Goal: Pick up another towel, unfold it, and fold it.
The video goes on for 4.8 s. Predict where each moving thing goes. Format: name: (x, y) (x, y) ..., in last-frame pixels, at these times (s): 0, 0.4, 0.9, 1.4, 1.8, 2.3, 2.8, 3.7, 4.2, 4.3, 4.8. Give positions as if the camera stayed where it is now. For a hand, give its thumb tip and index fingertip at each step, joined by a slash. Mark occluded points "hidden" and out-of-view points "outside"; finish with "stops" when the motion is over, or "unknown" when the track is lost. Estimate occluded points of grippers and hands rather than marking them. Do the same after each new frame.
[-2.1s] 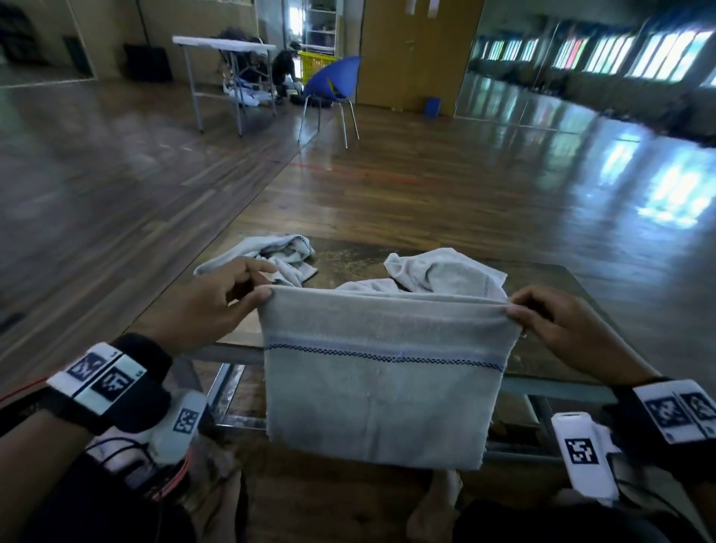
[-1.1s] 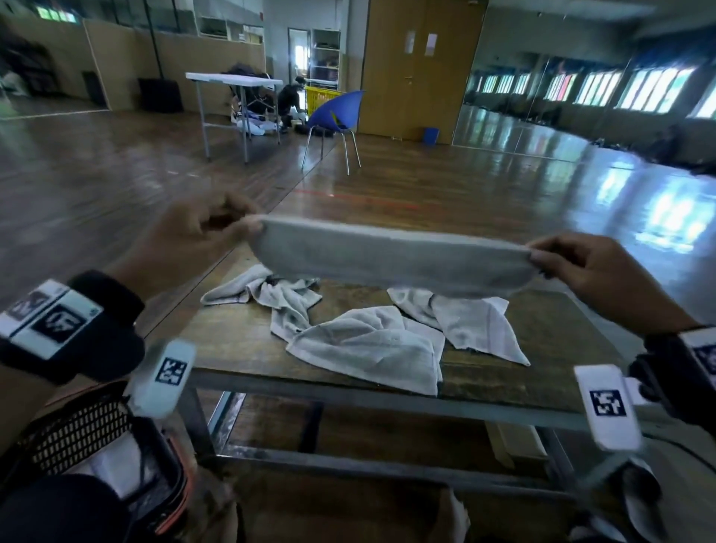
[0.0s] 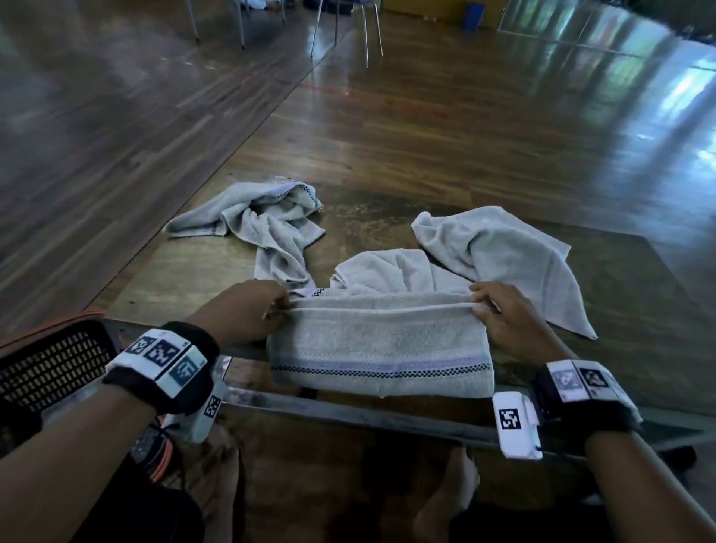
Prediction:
white towel with checkered stripe: (381, 345) (381, 343) (390, 357) (394, 315) (393, 319) (391, 314) (394, 316) (362, 310) (363, 311) (377, 305) (437, 313)
left hand: (285, 317)/(286, 309) (275, 311)/(282, 307) (273, 299)/(292, 289) (285, 344)/(291, 342) (289, 365)/(289, 355) (374, 301)/(378, 274) (356, 304)/(353, 272) (301, 335)/(279, 353) (292, 288)/(276, 289) (309, 278)/(295, 272) (473, 372)/(477, 357)
right hand: (473, 308)/(470, 305) (483, 313)/(482, 312) (524, 344)/(521, 340) (512, 376)/(508, 364) (496, 398)/(502, 381) (411, 285)/(414, 262) (431, 341)/(441, 305) (320, 266)/(321, 259) (336, 219)/(338, 215) (372, 211)/(368, 203) (491, 279)/(484, 279)

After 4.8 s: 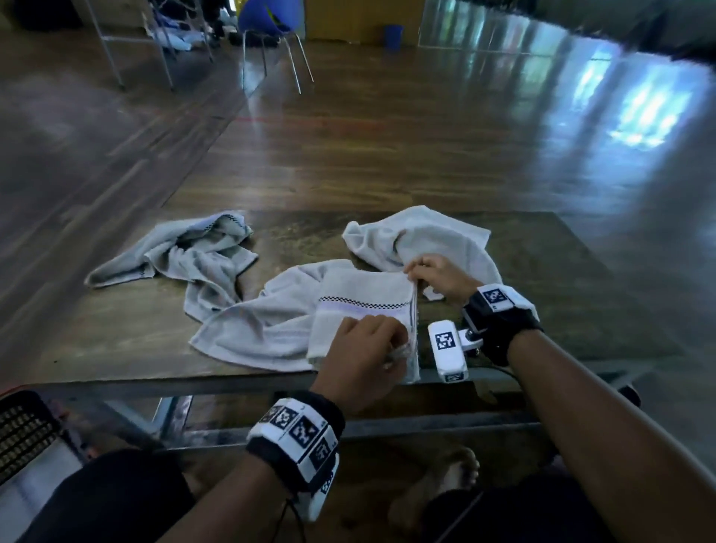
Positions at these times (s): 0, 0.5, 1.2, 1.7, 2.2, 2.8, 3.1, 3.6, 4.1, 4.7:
white towel with checkered stripe: (364, 313) (367, 320) (376, 322) (382, 352) (328, 323) (337, 343) (336, 346) (339, 343) (343, 344) (337, 345)
left hand: (398, 361)/(400, 346) (406, 376)/(409, 367) (386, 331)/(390, 325) (350, 320)/(352, 297) (294, 294)/(288, 298) (300, 298)/(288, 289) (307, 295)/(313, 291) (305, 283)/(304, 289) (335, 320)/(336, 296) (280, 326)/(277, 325)
right hand: (411, 273)/(405, 274) (408, 291)/(410, 286) (409, 298)/(415, 293) (382, 303)/(376, 278) (385, 328)/(383, 313) (371, 300)/(375, 292) (372, 297)/(374, 297) (376, 293)/(377, 292) (360, 327)/(369, 300) (397, 333)/(403, 325)

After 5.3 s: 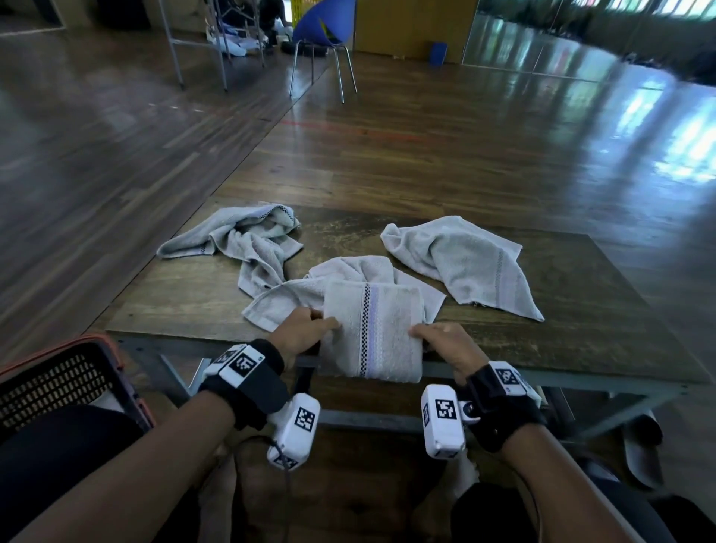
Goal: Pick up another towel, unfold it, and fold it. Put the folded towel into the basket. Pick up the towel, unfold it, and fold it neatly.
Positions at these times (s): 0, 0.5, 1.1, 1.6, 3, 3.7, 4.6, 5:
white towel with checkered stripe: (371, 330) (328, 371) (24, 404) (57, 451) (92, 433) (71, 419) stops
white towel with checkered stripe: (336, 274) (336, 274) (336, 274) (336, 274) (336, 274) (336, 274) (336, 274) (354, 303)
left hand: (340, 320)/(335, 330) (261, 384)/(268, 364) outside outside/(9, 479) (64, 440)/(47, 429) outside (243, 262)/(218, 273) (347, 349)/(345, 346)
right hand: (407, 330)/(408, 339) (382, 375)/(370, 349) (65, 364)/(70, 351) (86, 418)/(86, 427) (89, 429)/(96, 402) (45, 390)/(71, 395) (370, 302)/(386, 304) (392, 363)/(395, 346)

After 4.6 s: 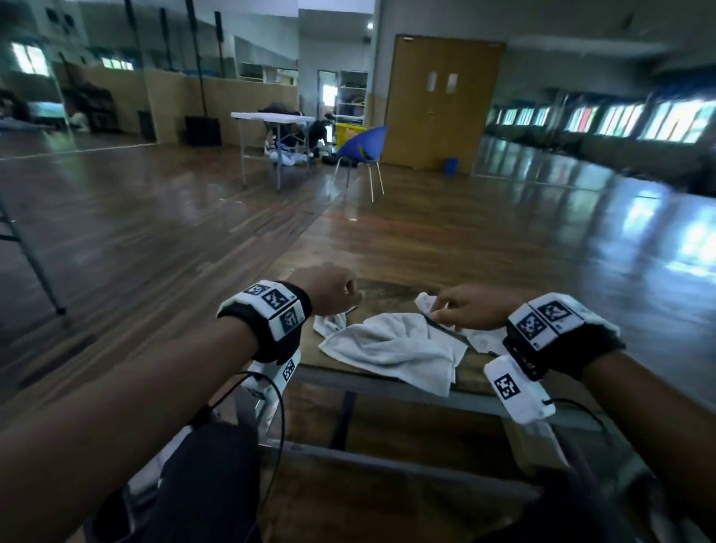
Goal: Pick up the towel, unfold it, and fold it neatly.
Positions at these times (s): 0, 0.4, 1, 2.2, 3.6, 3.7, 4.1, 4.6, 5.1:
white towel with checkered stripe: (394, 349) (400, 352) (394, 356) (447, 156) (430, 272) (424, 302) (403, 387) (412, 405) (420, 402)
left hand: (361, 293)/(343, 300) (401, 369)/(398, 370) (389, 380)/(395, 374) outside (354, 144)/(355, 145) (353, 194)/(355, 195) (336, 352)/(336, 352) (347, 378)/(354, 373) (361, 334)/(362, 335)
right hand: (431, 315)/(437, 321) (434, 380)/(434, 372) (452, 377)/(452, 378) outside (575, 171)/(569, 168) (555, 208)/(550, 205) (477, 356)/(476, 354) (482, 394)/(479, 391) (491, 358)/(492, 358)

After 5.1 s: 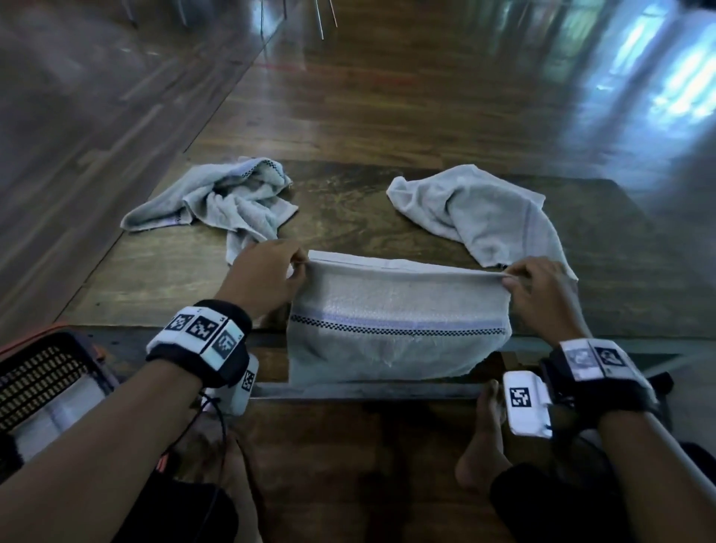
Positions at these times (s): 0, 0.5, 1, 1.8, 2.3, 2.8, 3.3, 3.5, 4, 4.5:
white towel with checkered stripe: (397, 317) (399, 319) (400, 322) (403, 318) (403, 323) (395, 353) (379, 428) (387, 433) (409, 481) (475, 166)
left hand: (300, 267)/(301, 267) (319, 276)/(314, 273) (332, 273)/(319, 273) (340, 259)/(335, 257) (313, 261)/(317, 249) (236, 281)/(254, 277) (138, 277)/(134, 273) (140, 298)/(134, 292) (190, 365)/(199, 350) (215, 43)/(198, 11)
right hand: (506, 279)/(507, 279) (483, 282)/(484, 281) (482, 289)/(484, 287) (482, 289)/(484, 287) (503, 284)/(498, 277) (557, 323)/(568, 321) (656, 305)/(671, 309) (715, 343)/(694, 316) (648, 370)/(657, 358) outside

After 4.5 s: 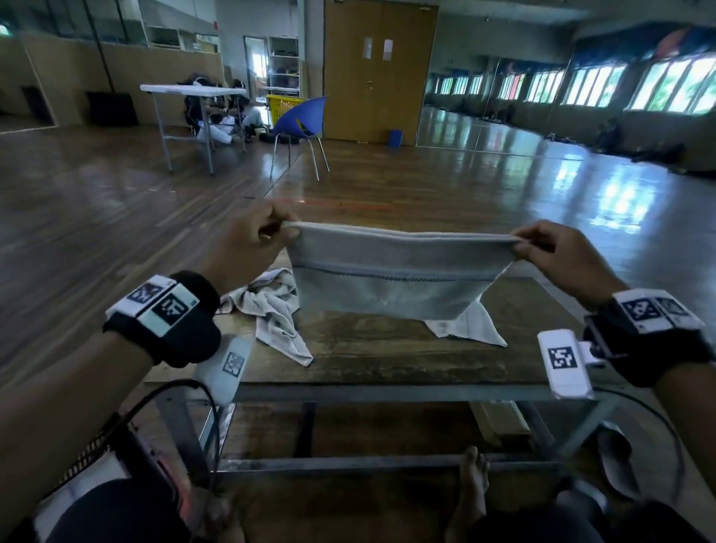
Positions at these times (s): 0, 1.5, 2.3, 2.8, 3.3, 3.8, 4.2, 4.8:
white towel with checkered stripe: (397, 271) (378, 351) (379, 330) (392, 349) stops
left hand: (294, 230)/(294, 226) (314, 320)/(317, 320) (315, 356)/(322, 347) (342, 363)/(333, 371) (384, 354)/(384, 333) (356, 354)/(343, 330) (331, 361)/(314, 373) (319, 350)/(309, 352)
right hand: (515, 246)/(509, 239) (445, 325)/(440, 323) (452, 371)/(441, 353) (453, 361)/(457, 365) (396, 355)/(390, 337) (430, 350)/(446, 334) (369, 324)/(372, 318) (330, 320)/(330, 320)

